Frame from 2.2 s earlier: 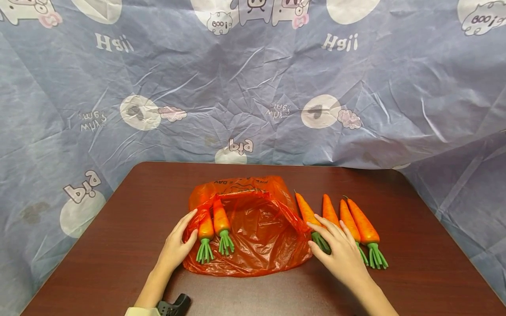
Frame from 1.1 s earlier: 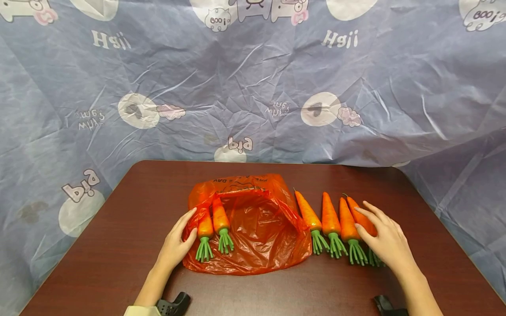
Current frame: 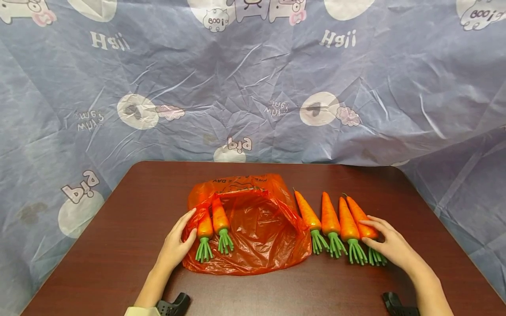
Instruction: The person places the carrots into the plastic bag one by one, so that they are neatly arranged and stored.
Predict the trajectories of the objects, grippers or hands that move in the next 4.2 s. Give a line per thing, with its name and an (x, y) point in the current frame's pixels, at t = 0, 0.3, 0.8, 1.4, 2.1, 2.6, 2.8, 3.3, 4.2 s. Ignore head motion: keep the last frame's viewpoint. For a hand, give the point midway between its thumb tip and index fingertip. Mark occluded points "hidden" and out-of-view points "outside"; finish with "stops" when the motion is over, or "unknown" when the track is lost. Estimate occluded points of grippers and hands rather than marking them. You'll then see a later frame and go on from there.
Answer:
orange toy carrot with green top: (364, 226) (364, 226) (365, 224) (361, 221) (347, 222) (338, 225) (333, 225) (323, 229) (297, 244)
right hand: (366, 231) (367, 230) (368, 228) (365, 226) (352, 229) (343, 234) (340, 236) (332, 243) (306, 259)

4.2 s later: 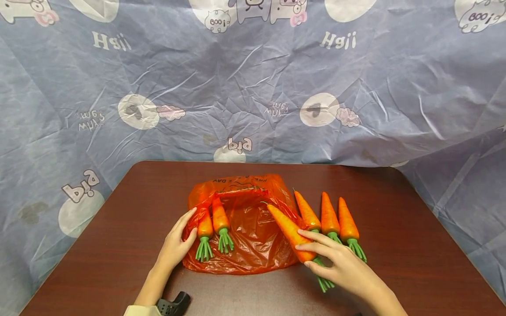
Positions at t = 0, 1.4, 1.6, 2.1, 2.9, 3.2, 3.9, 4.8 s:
orange toy carrot with green top: (298, 241) (253, 228) (250, 225) (241, 218) (234, 217) stops
right hand: (306, 258) (258, 238) (254, 234) (244, 226) (234, 222) (234, 223) (235, 220) (241, 217)

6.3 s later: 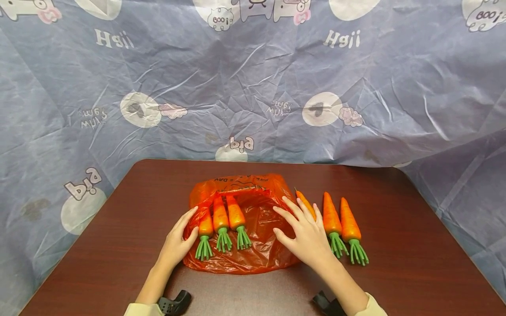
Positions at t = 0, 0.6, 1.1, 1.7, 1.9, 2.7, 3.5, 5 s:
orange toy carrot with green top: (349, 226) (349, 226) (349, 226) (349, 226) (349, 226) (350, 227) (356, 226) (331, 226)
right hand: (279, 219) (307, 220) (332, 219) (347, 217) (347, 219) (348, 228) (354, 227) (330, 232)

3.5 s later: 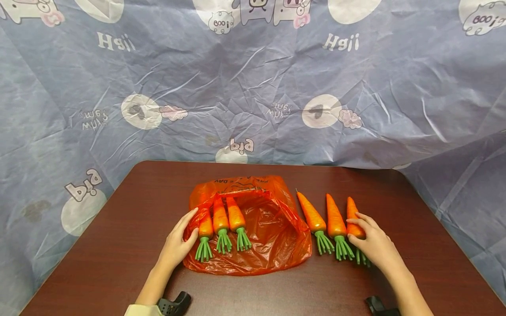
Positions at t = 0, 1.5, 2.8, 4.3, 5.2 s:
orange toy carrot with green top: (355, 226) (330, 226) (291, 242) (256, 220) (251, 217)
right hand: (354, 228) (329, 234) (292, 255) (256, 226) (250, 220)

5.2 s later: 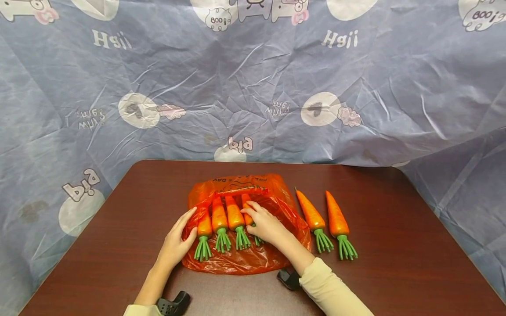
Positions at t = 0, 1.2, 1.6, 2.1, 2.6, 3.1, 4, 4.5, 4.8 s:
right hand: (249, 219) (252, 220) (259, 220) (268, 224) (283, 228) (303, 232) (340, 217) (342, 223) (341, 225)

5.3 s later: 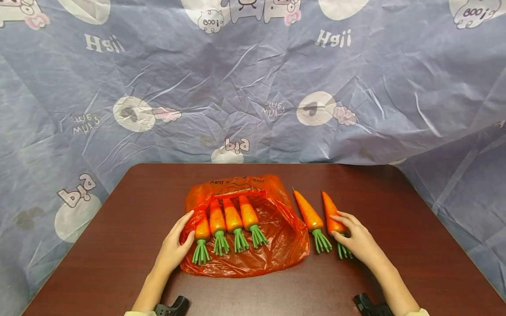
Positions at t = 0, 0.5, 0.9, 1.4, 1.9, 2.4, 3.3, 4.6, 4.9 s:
orange toy carrot with green top: (334, 222) (334, 222) (335, 217) (327, 216) (315, 224) (302, 235) (283, 242) (273, 227) (267, 222)
right hand: (337, 225) (338, 225) (338, 223) (330, 225) (320, 234) (306, 244) (288, 255) (277, 238) (270, 231)

